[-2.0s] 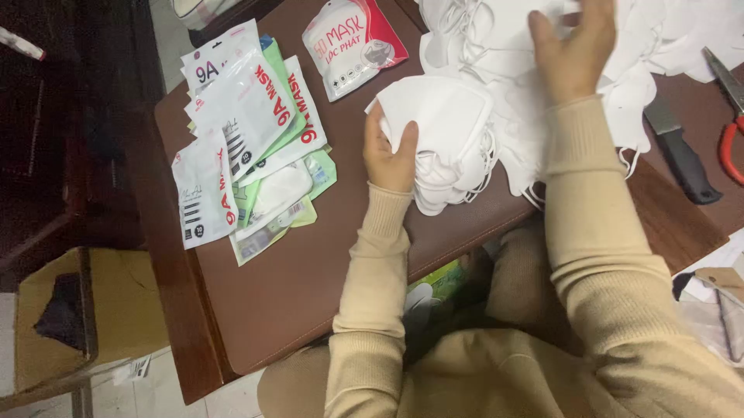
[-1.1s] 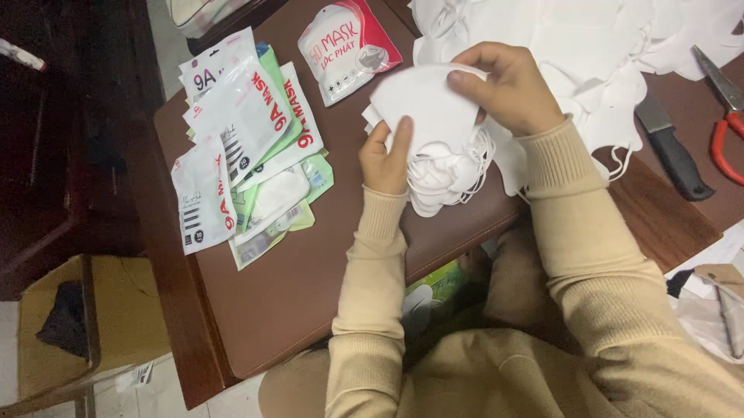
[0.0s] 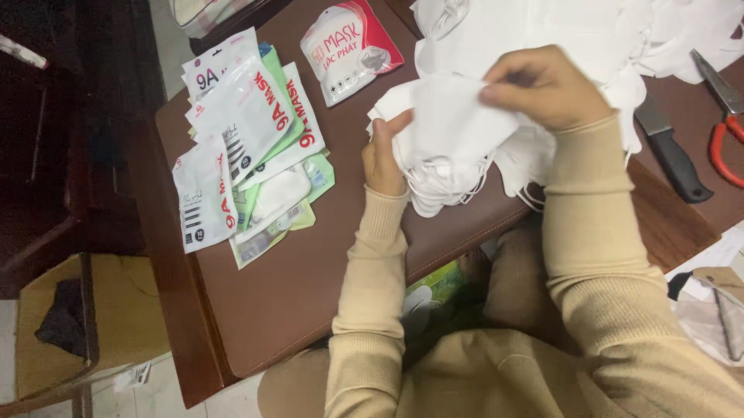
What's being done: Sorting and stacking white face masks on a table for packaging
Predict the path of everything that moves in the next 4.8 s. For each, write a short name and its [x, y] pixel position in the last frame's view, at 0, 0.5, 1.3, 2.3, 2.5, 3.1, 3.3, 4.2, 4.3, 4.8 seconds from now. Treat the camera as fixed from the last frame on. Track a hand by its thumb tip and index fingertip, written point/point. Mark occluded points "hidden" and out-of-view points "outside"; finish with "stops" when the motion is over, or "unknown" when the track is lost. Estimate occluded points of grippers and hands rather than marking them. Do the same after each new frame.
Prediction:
stack of white face masks: [435, 157] [438, 139] [442, 141] [440, 141] [441, 141] [432, 152] [432, 157] [440, 140] stops
white face mask: hidden [553, 47] [564, 60] hidden hidden hidden hidden hidden hidden hidden
white face mask: hidden hidden hidden [553, 91] [572, 67] [494, 82] [464, 102] hidden hidden hidden
white face mask: hidden hidden hidden hidden hidden hidden hidden [553, 72] [551, 70] [580, 46]
left hand: [375, 124]/[409, 114] [416, 127]/[373, 93] [416, 130]/[417, 118] [413, 129]/[355, 97] [417, 131]/[412, 113] [406, 125]/[414, 113] [396, 123]/[412, 113] [418, 127]/[417, 119] stops
right hand: [480, 97]/[477, 92] [563, 19]/[572, 10] [600, 33]/[598, 25] [563, 82]/[593, 55] [620, 42]/[619, 43] [528, 40]/[546, 33] [495, 56]/[509, 48] [543, 85]/[570, 54] [544, 83]/[564, 63] [577, 39]/[627, 8]

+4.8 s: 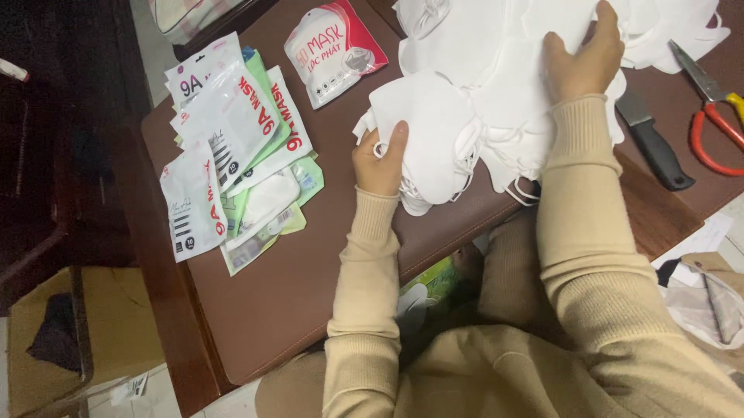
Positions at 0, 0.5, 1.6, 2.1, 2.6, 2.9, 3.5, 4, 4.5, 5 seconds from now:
white face mask: [558, 41] [578, 31] [531, 69] [538, 84] [474, 108] [478, 114] [475, 95] [423, 129] hidden hidden
left hand: [402, 127]/[401, 119] [403, 127]/[401, 120] [404, 128]/[403, 122] [403, 129]/[402, 120] [404, 129]/[405, 125] [404, 130]/[405, 126] [401, 129]/[402, 124] [363, 125]/[397, 126] [401, 129]/[402, 121] [400, 126]/[403, 120]
right hand: [554, 34]/[602, 2] outside/[627, 20] [558, 21]/[553, 2] [578, 19]/[578, 25] [487, 59]/[489, 50] [499, 52]/[509, 21] [508, 36]/[518, 12] [438, 76]/[437, 54] [524, 31]/[527, 15] [549, 72]/[565, 52]

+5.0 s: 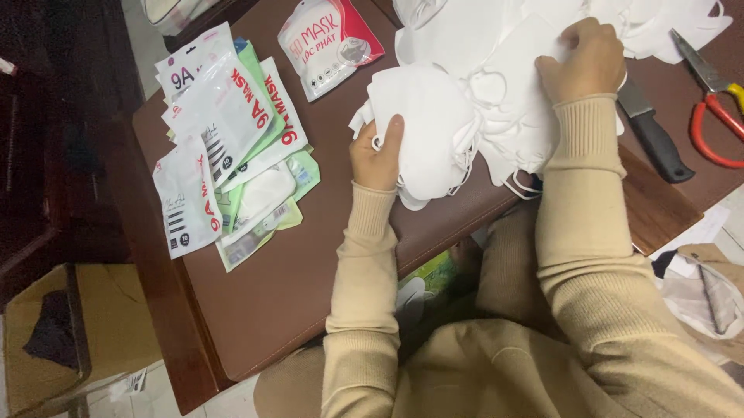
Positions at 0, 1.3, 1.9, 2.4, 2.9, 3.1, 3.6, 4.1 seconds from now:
white face mask: [528, 67] [411, 133] [416, 131] hidden hidden hidden hidden hidden
left hand: [397, 119]/[399, 112] [377, 124]/[389, 108] [378, 123]/[397, 117] [366, 125]/[381, 111] [380, 120]/[392, 122] [381, 115]/[384, 111] [370, 114]/[361, 104] [370, 111]/[360, 97]
right hand: [548, 62]/[564, 42] [417, 99]/[420, 91] [417, 103]/[413, 85] [418, 102]/[414, 89] [513, 52]/[518, 40] [509, 78]/[541, 60] [517, 69]/[526, 49] [503, 68]/[519, 40]

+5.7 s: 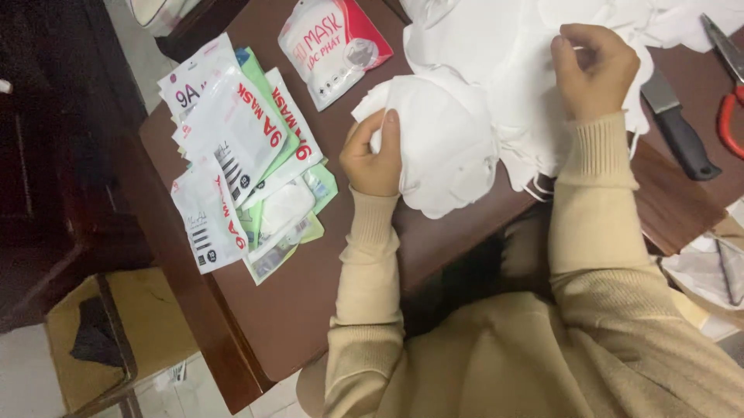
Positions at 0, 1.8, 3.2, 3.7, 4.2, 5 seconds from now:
stack of white face masks: [432, 139] [433, 137] [436, 148] [425, 147] [436, 161] [420, 155]
left hand: [391, 120]/[389, 116] [383, 135]/[376, 113] [381, 142]/[386, 137] [379, 138]/[385, 134] [388, 140]/[405, 129] [389, 143]/[399, 134]
right hand: [558, 42]/[557, 36] outside unknown

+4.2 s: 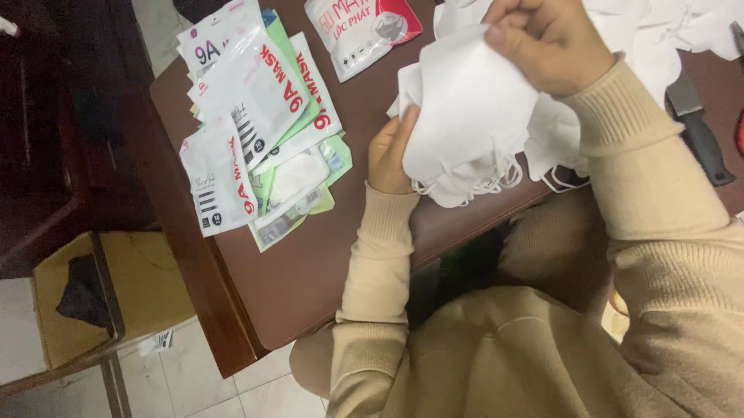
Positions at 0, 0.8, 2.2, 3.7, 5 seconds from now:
stack of white face masks: [456, 139] [440, 132] [455, 135] [456, 129] [443, 126]
white face mask: hidden hidden hidden [583, 48] [487, 101]
left hand: [411, 113]/[428, 104] [412, 116]/[420, 110] [389, 121]/[429, 108] [414, 124]/[419, 111] [420, 115]/[423, 100]
right hand: [489, 32]/[490, 32] [509, 85]/[503, 75] [468, 81]/[473, 74] [585, 51]/[627, 6] [485, 56]/[495, 59]

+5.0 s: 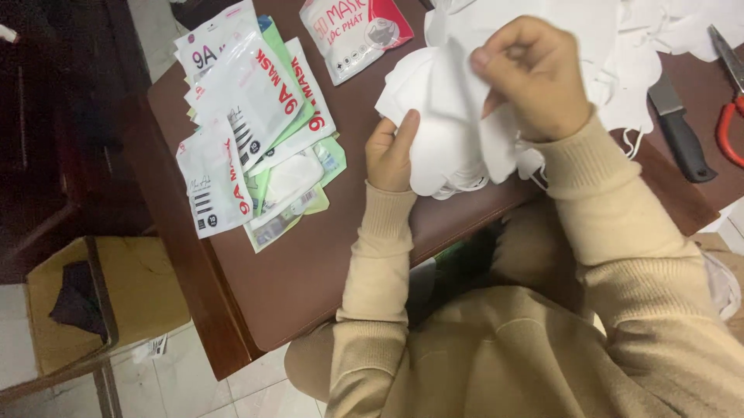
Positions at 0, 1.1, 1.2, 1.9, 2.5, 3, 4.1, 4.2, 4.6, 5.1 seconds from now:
stack of white face masks: [435, 125] [435, 122] [433, 122] [414, 133] [428, 118] [492, 53] hidden hidden hidden hidden
small stack of white face masks: hidden hidden hidden hidden hidden hidden [422, 135] [428, 143] [433, 123] [433, 123]
white face mask: hidden hidden hidden hidden hidden hidden [476, 87] [443, 102] hidden hidden
left hand: [413, 114]/[415, 101] [414, 112]/[405, 96] [411, 113]/[401, 91] [336, 149]/[291, 135] [389, 132]/[342, 126] [433, 58]/[385, 48] [387, 118]/[408, 113] [387, 120]/[407, 112] [407, 122]/[406, 111] [404, 122]/[405, 111]
right hand: [473, 56]/[483, 58] [442, 73]/[446, 75] [434, 82]/[421, 79] [525, 87]/[532, 63] [454, 142]/[480, 82] [584, 53]/[648, 11] [504, 65]/[514, 55] [466, 76]/[473, 66] [522, 65]/[542, 45] [547, 72]/[561, 50]

